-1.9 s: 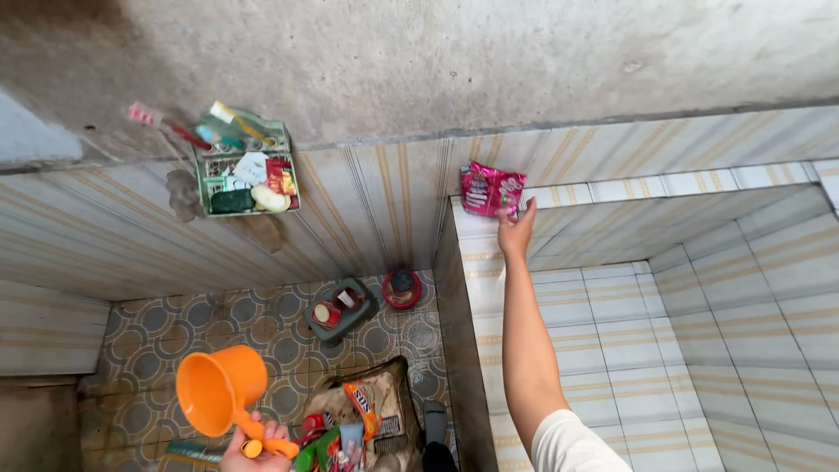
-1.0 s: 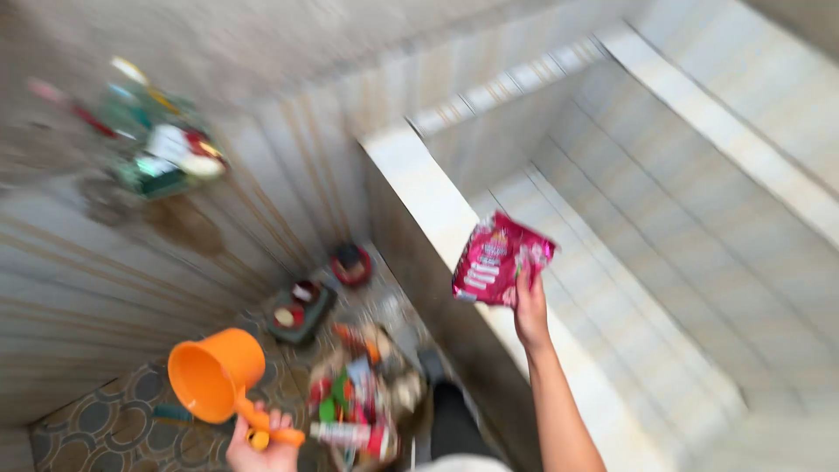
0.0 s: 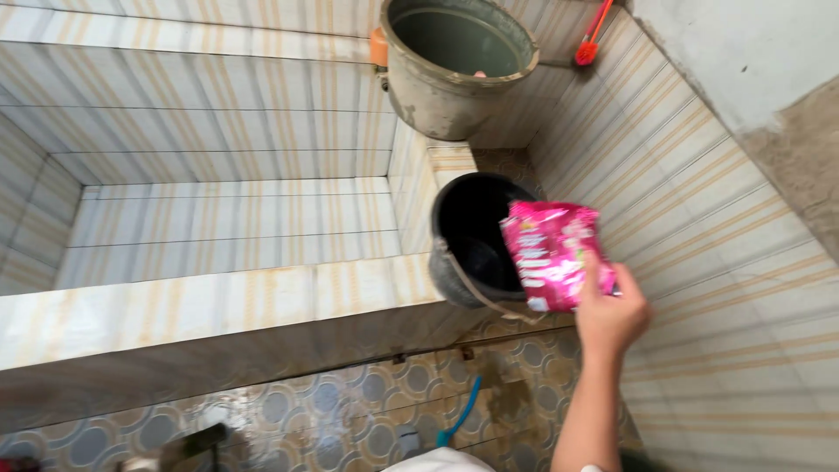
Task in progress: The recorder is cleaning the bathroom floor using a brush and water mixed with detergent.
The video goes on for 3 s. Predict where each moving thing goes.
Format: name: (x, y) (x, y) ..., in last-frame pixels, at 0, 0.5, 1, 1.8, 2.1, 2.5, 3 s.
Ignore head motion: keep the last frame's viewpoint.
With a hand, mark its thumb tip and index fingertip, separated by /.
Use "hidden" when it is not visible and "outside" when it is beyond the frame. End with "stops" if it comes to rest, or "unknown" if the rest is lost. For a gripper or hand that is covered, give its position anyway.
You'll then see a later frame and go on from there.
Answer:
pink detergent pouch: (556, 254) (592, 233) (594, 233) (590, 241) (607, 238) (592, 229) (268, 318)
bright orange water dipper: hidden hidden (260, 448) (277, 440) (276, 448) outside outside
right hand: (594, 252)/(606, 264) (602, 224)/(623, 237) (602, 229)/(618, 244) (602, 236)/(615, 252) (620, 241)/(622, 251) (611, 240)/(596, 239) (327, 277)/(316, 278)

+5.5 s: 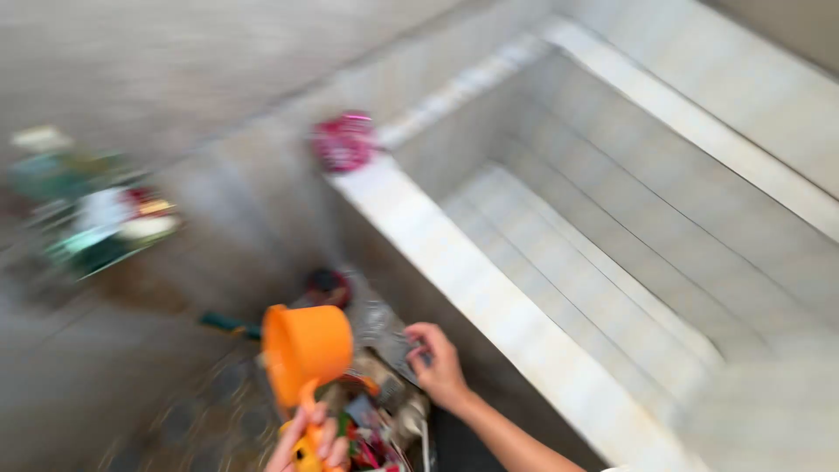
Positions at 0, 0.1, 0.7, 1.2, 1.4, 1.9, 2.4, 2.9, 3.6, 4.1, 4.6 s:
bright orange water dipper: (305, 354) (316, 370) outside outside outside outside outside outside outside outside outside
long-handled green floor brush with yellow tip: (252, 347) (264, 362) outside outside outside outside outside outside outside outside outside
left hand: (300, 421)/(311, 407) (304, 436)/(318, 436) unknown
right hand: (410, 355)/(407, 333) (434, 422)/(433, 396) outside outside outside outside outside outside outside outside outside

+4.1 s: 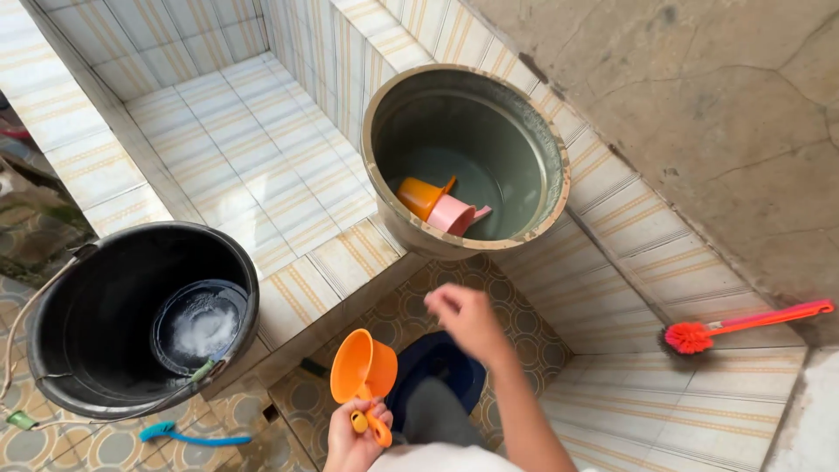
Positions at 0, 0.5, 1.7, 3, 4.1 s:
bright orange water dipper: (363, 370) (344, 339) (352, 300) (354, 301) (289, 383)
long-handled green floor brush with yellow tip: (328, 380) (318, 357) (376, 336) (380, 337) (301, 424)
stained dark orange water dipper: (422, 197) (419, 198) (437, 142) (416, 170) (218, 260)
left hand: (366, 401)/(369, 393) (353, 362)/(354, 347) (371, 319)/(365, 310) (376, 321)/(366, 312) (319, 385)/(310, 376)
right hand: (429, 301)/(431, 309) (458, 177)/(454, 175) (466, 165)/(468, 158) (441, 173)/(450, 177) (273, 272)/(284, 259)

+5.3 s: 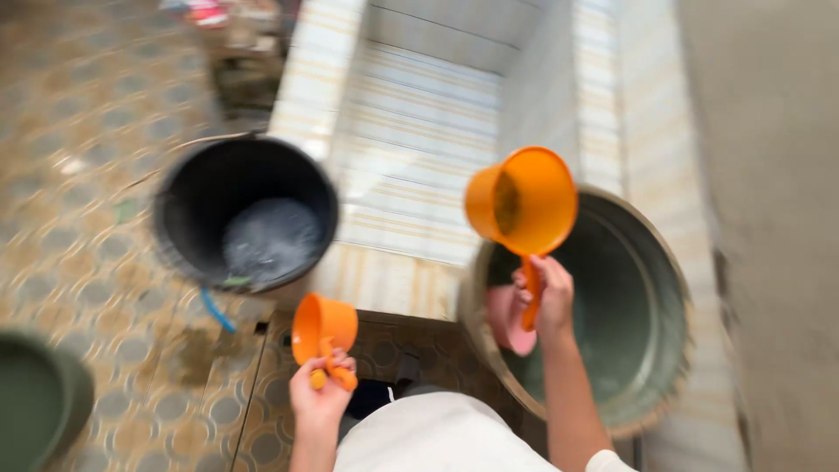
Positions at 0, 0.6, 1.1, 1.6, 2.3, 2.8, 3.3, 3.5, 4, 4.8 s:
bright orange water dipper: (324, 330) (357, 331) (353, 333) (332, 325) (287, 347) (316, 331) (359, 323) (366, 319) (373, 320) (381, 320)
long-handled green floor brush with yellow tip: (317, 378) (344, 377) (343, 378) (319, 362) (268, 384) (300, 365) (343, 366) (353, 364) (362, 368) (373, 366)
stained dark orange water dipper: (522, 203) (561, 273) (529, 269) (519, 271) (311, 177) (422, 163) (575, 278) (573, 285) stops
pink water dipper: (510, 320) (510, 320) (510, 320) (510, 320) (510, 320) (510, 320) (510, 320) (520, 292) (531, 277) (520, 311)
left hand: (323, 361)/(331, 342) (351, 361)/(356, 343) (350, 360)/(355, 345) (338, 352)/(342, 339) (305, 369)/(307, 356) (321, 360)/(327, 347) (351, 348)/(357, 331) (360, 348)/(365, 332) (370, 351)/(374, 335) (380, 350)/(384, 333)
right hand: (535, 257)/(528, 262) (540, 285)/(547, 290) (549, 292)/(547, 302) (561, 318)/(551, 314) (335, 224)/(349, 226) (433, 228)/(439, 232) (579, 303)/(605, 288) (541, 307)/(553, 286) (540, 321)/(549, 310) (539, 353)/(540, 348)

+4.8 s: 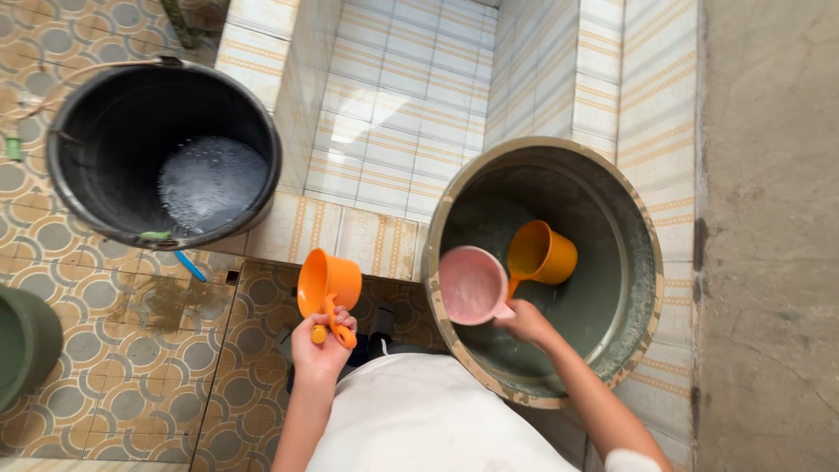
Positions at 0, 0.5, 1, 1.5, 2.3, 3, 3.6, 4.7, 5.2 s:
bright orange water dipper: (329, 286) (298, 289) (244, 303) (224, 312) (284, 292) (324, 286) (291, 290) (236, 311) (294, 293)
long-handled green floor brush with yellow tip: (319, 333) (282, 323) (226, 340) (209, 353) (271, 338) (310, 334) (283, 335) (220, 351) (273, 330)
pink water dipper: (472, 285) (514, 277) (144, 233) (88, 126) (520, 212) (470, 278) (496, 260) (158, 100) (517, 230)
left hand: (326, 317)/(332, 299) (303, 317)/(308, 304) (259, 329)/(263, 315) (241, 334)/(246, 321) (278, 323)/(288, 305) (318, 319)/(328, 301) (291, 320)/(299, 305) (251, 336)/(256, 320) (291, 323)/(299, 303)
right hand: (498, 322)/(500, 317) (556, 330)/(555, 326) (336, 240)/(349, 233) (267, 176)/(283, 172) (525, 249)/(520, 265) (484, 304)/(496, 308) (545, 328)/(538, 327) (307, 191)/(319, 178) (521, 260)/(526, 261)

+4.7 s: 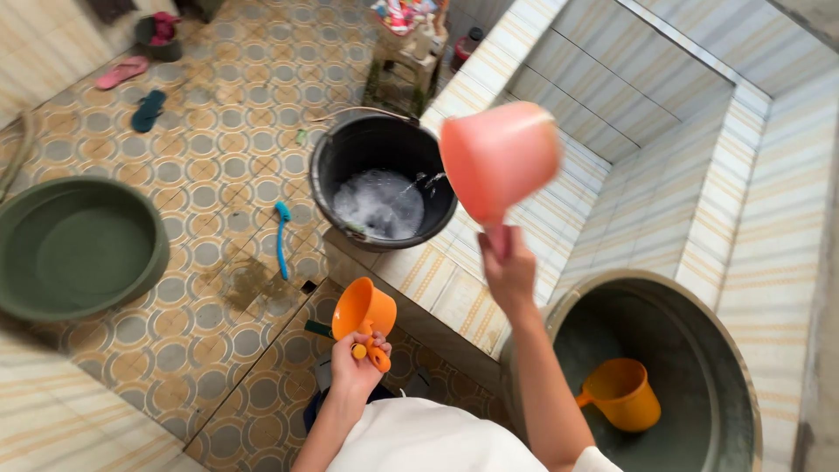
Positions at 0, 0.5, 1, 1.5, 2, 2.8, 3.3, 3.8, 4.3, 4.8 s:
bright orange water dipper: (363, 312) (407, 319) (440, 320) (427, 317) (397, 301) (360, 305) (373, 305) (333, 309) (349, 142) (391, 210)
long-handled green floor brush with yellow tip: (337, 338) (381, 341) (412, 353) (404, 348) (371, 326) (331, 338) (348, 336) (306, 334) (176, 290) (148, 208)
pink water dipper: (498, 157) (624, 349) (566, 371) (620, 381) (553, 267) (482, 157) (618, 377) (566, 382) hidden hidden
left hand: (366, 338)/(372, 327) (398, 342)/(406, 330) (425, 344)/(434, 332) (417, 340)/(424, 329) (392, 326)/(398, 317) (362, 329)/(368, 319) (376, 328)/(380, 318) (344, 346)/(349, 336) (212, 313)/(209, 313) (162, 222)/(170, 221)
right hand: (488, 243)/(499, 238) (611, 379)/(613, 384) (557, 408)/(571, 412) (625, 449)/(614, 456) (561, 351)/(557, 349) (482, 242)/(494, 238) (609, 379)/(625, 367) (351, 323)/(353, 342) (359, 188)/(365, 197) (394, 218)/(402, 227)

